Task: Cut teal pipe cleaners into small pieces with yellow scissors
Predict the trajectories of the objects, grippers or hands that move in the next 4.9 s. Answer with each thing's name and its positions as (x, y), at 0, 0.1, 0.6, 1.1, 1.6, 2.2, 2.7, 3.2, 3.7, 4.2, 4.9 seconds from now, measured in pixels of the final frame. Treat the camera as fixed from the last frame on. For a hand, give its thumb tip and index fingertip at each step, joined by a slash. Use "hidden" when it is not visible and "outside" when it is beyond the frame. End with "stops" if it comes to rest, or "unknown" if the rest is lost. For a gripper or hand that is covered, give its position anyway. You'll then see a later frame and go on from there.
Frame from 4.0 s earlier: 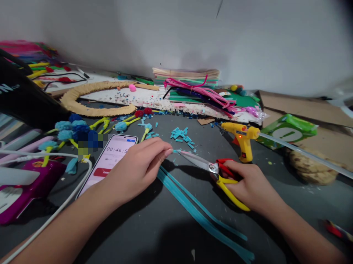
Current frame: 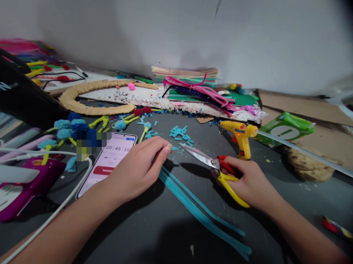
yellow and red handled scissors: (215, 164) (215, 165) (214, 165) (213, 165) (214, 165) (218, 159) (223, 161) (223, 158) (216, 164) stops
short teal pipe cleaner piece: (174, 148) (174, 148) (175, 149) (173, 148) (174, 148) (153, 128) hidden hidden hidden hidden hidden
short teal pipe cleaner piece: hidden hidden hidden hidden hidden hidden hidden (178, 135) (174, 149) (176, 149) (177, 147)
left hand: (169, 150)/(169, 157) (170, 149)/(169, 157) (170, 150)/(170, 157) (169, 149)/(167, 158) (170, 149)/(168, 158) (155, 131)/(154, 133) (179, 138)/(180, 139) (174, 137)/(174, 140) (172, 150)/(171, 150) (174, 152)/(172, 152) (171, 148)/(171, 150)
right hand: (221, 176)/(226, 177) (220, 177)/(227, 178) (220, 177)/(226, 178) (221, 177)/(229, 179) (220, 176)/(227, 179) (223, 173)/(226, 174) (231, 175)/(240, 177) (231, 172)/(237, 174) (223, 176)/(229, 177) (227, 178)/(229, 177) (222, 175)/(229, 177)

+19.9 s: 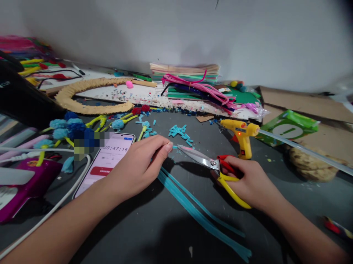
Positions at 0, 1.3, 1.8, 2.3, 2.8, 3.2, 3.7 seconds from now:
short teal pipe cleaner piece: (175, 147) (148, 131) hidden hidden hidden hidden hidden
short teal pipe cleaner piece: hidden hidden hidden hidden (170, 128) (171, 145) hidden
left hand: (171, 148)/(169, 156) (151, 136)/(153, 131) (168, 136)/(166, 137) (171, 132)/(171, 130) (168, 132)/(168, 131) (168, 145)/(170, 149) (165, 151)/(169, 153)
right hand: (223, 177)/(228, 177) (223, 174)/(224, 175) (221, 174)/(226, 176) (221, 174)/(228, 176) (221, 173)/(226, 176) (216, 173)/(222, 174) (220, 174)/(223, 175)

